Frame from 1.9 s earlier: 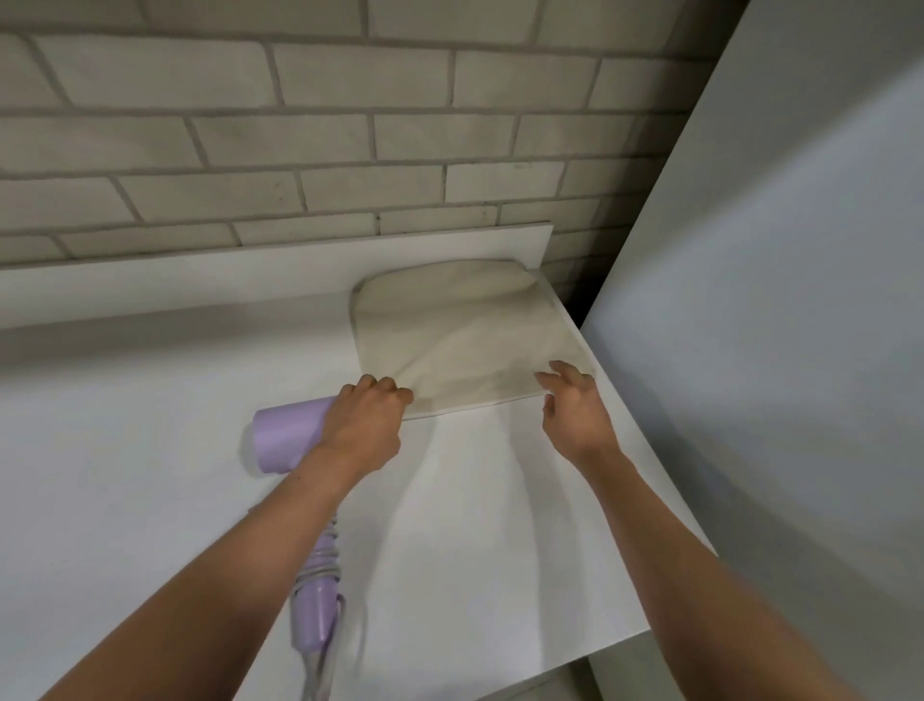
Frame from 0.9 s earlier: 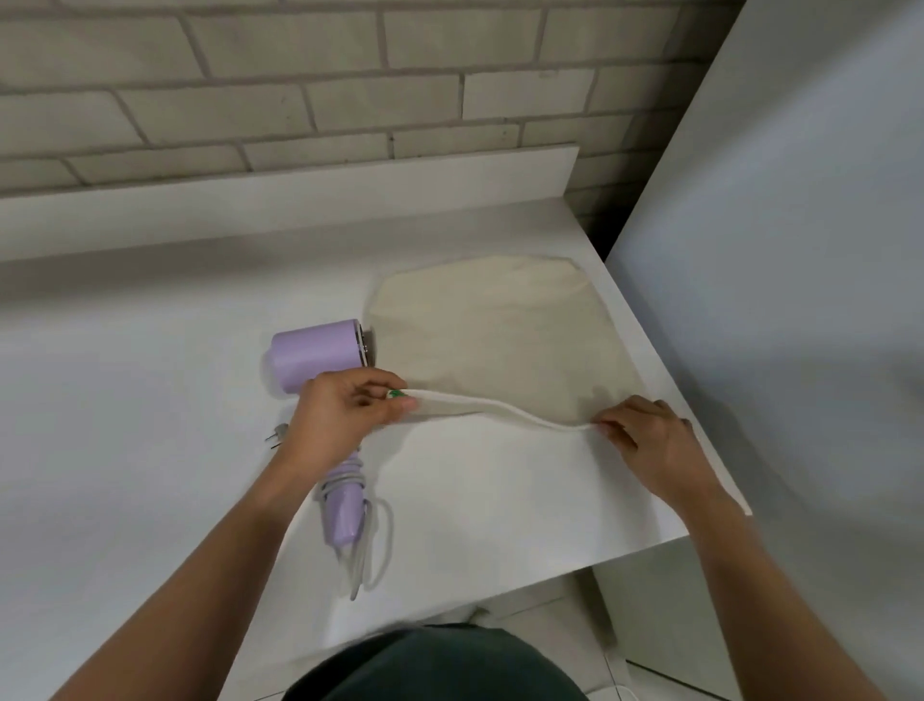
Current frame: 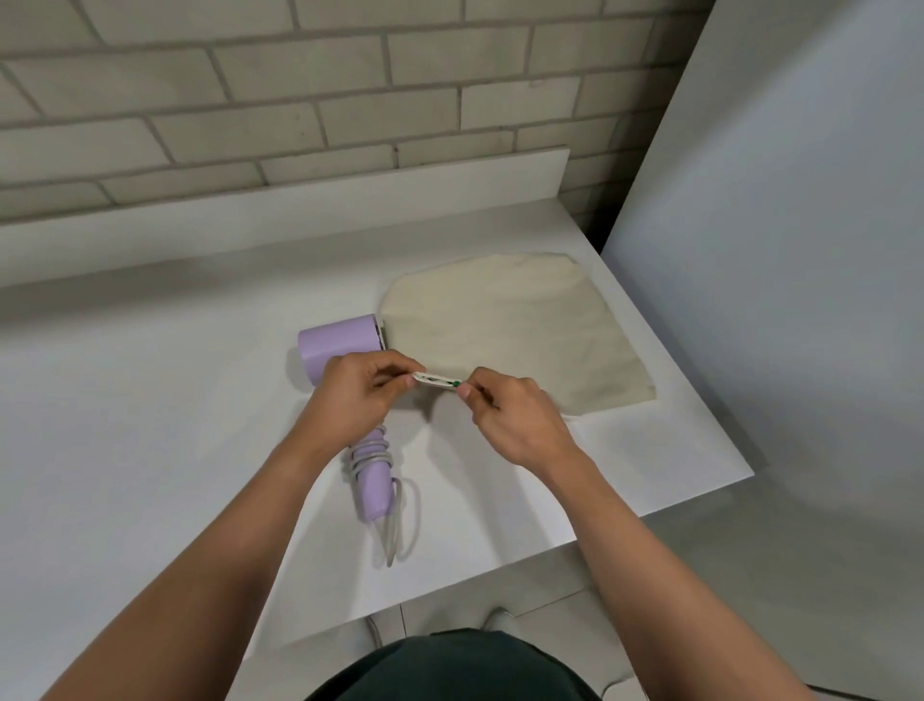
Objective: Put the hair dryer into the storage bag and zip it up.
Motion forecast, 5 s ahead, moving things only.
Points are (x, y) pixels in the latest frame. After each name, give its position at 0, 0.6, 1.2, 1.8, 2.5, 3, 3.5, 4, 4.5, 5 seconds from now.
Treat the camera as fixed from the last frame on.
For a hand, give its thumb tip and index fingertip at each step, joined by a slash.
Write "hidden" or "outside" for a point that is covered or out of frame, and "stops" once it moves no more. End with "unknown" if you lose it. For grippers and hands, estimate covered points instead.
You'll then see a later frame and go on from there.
beige zippered storage bag: (513, 330) (510, 323) (516, 329) (520, 342) (496, 343) (495, 337) (496, 335) (497, 335) (485, 324) (486, 310)
purple hair dryer: (362, 419) (362, 419) (362, 419) (362, 419) (362, 419) (362, 419) (362, 419) (362, 419) (372, 414) (473, 432)
left hand: (410, 382)/(420, 372) (405, 367)/(412, 358) (390, 353)/(398, 347) (410, 344)/(417, 341) (431, 352)/(412, 368) (429, 379)/(449, 375) (415, 345)/(437, 323) (402, 341)/(418, 308) (386, 335)/(406, 304) (379, 335)/(409, 300)
right hand: (465, 385)/(476, 405) (555, 382)/(561, 399) (672, 410)/(679, 432) (562, 376)/(550, 370) (565, 384)/(572, 350) (584, 334)/(576, 334) (584, 362)/(564, 344) (363, 418)/(374, 415) (340, 409)/(359, 404) (437, 431)/(449, 442)

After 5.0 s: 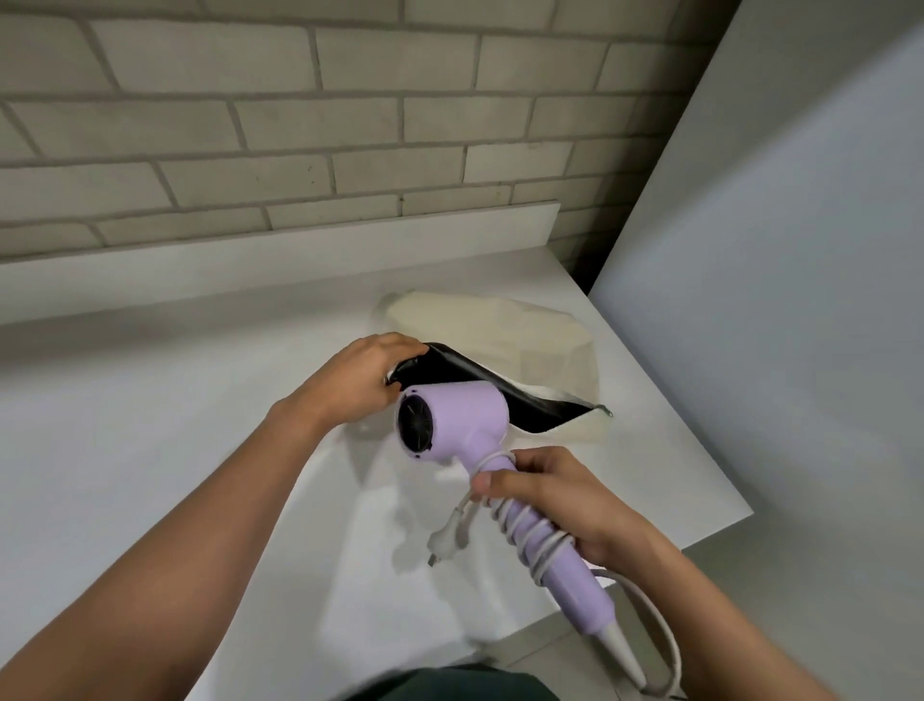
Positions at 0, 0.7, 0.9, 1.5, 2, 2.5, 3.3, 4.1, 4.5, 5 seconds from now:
beige zippered storage bag: (502, 358) (494, 366) (490, 368) (489, 386) (487, 391) (488, 389) (484, 393) (475, 387) (473, 392) (470, 393)
purple hair dryer: (502, 484) (498, 459) (496, 453) (526, 427) (491, 445) (483, 449) hidden hidden hidden hidden
left hand: (396, 384)/(425, 348) (391, 408)/(423, 353) (397, 412)/(427, 360) (406, 477)/(437, 422) (405, 481)/(434, 424) (401, 465)/(419, 406) (399, 484)/(418, 417) (376, 476)/(396, 412) (375, 463)/(384, 407) (369, 453)/(366, 431)
right hand: (475, 488)/(482, 497) (484, 447)/(484, 480) (476, 433)/(479, 459) (532, 391)/(534, 401) (515, 418)/(516, 427) (501, 493)/(492, 441) (446, 436)/(444, 424) (422, 427)/(428, 405) (584, 462)/(564, 425) (586, 445)/(580, 429)

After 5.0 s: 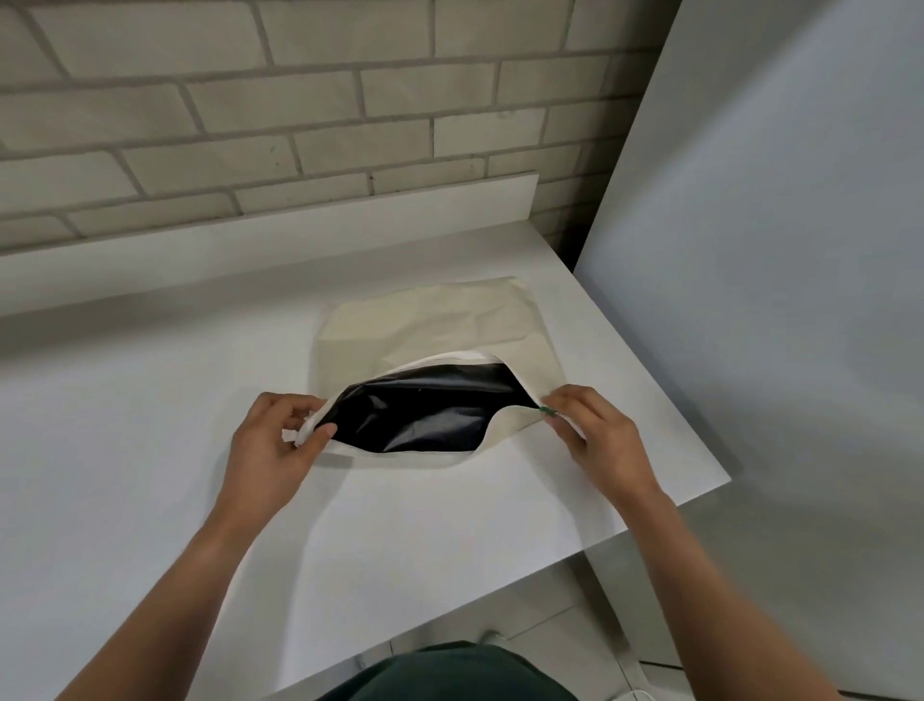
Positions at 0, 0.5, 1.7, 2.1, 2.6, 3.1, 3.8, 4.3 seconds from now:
beige zippered storage bag: (433, 367) (432, 365) (440, 381) (439, 383) (449, 392) (439, 394) (446, 397) (442, 387)
left hand: (333, 429)/(326, 407) (268, 450)/(278, 436) (560, 459)/(556, 452) (547, 452)/(550, 444) (487, 459)/(496, 445) (444, 460)/(445, 441) (366, 437)/(357, 415) (272, 429)/(260, 413)
right hand: (554, 416)/(548, 400) (588, 422)/(582, 404) (563, 455)/(564, 432) (561, 448)/(558, 432) (601, 442)/(589, 431) (464, 453)/(465, 450) (394, 440)/(393, 428) (399, 422)/(401, 420)

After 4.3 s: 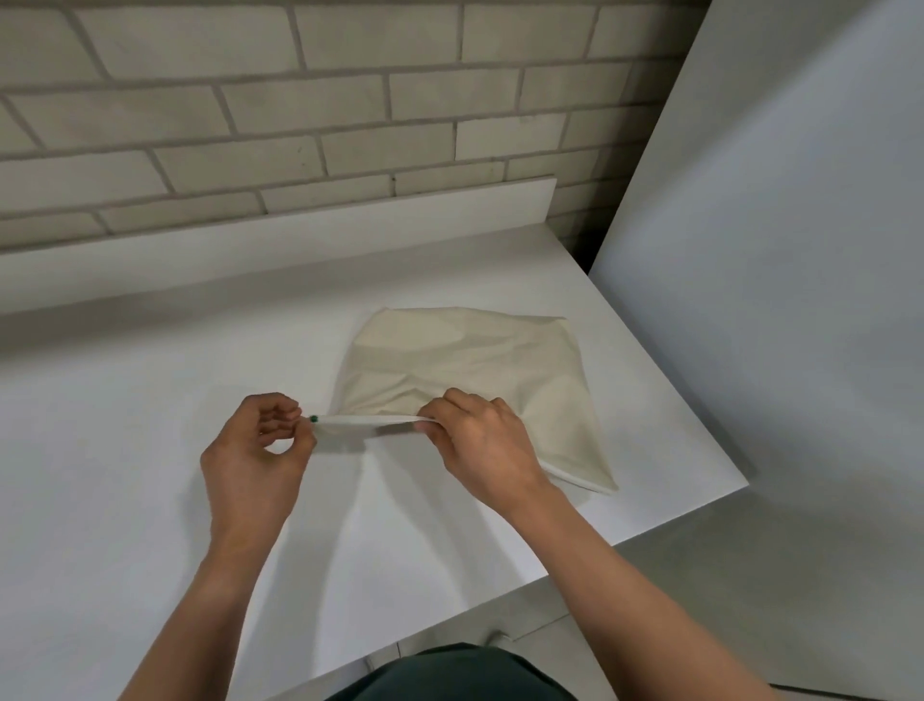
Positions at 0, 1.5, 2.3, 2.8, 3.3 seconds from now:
beige zippered storage bag: (469, 387) (477, 384) (481, 271) (470, 262) (469, 262)
left hand: (304, 425)/(294, 410) (419, 413)/(416, 385) (424, 295)/(422, 285) (423, 269)/(419, 258) (423, 283)/(393, 227)
right hand: (427, 421)/(428, 419) (547, 396)/(569, 340) (542, 269)/(554, 229) (522, 262)/(535, 228) (539, 256)/(565, 226)

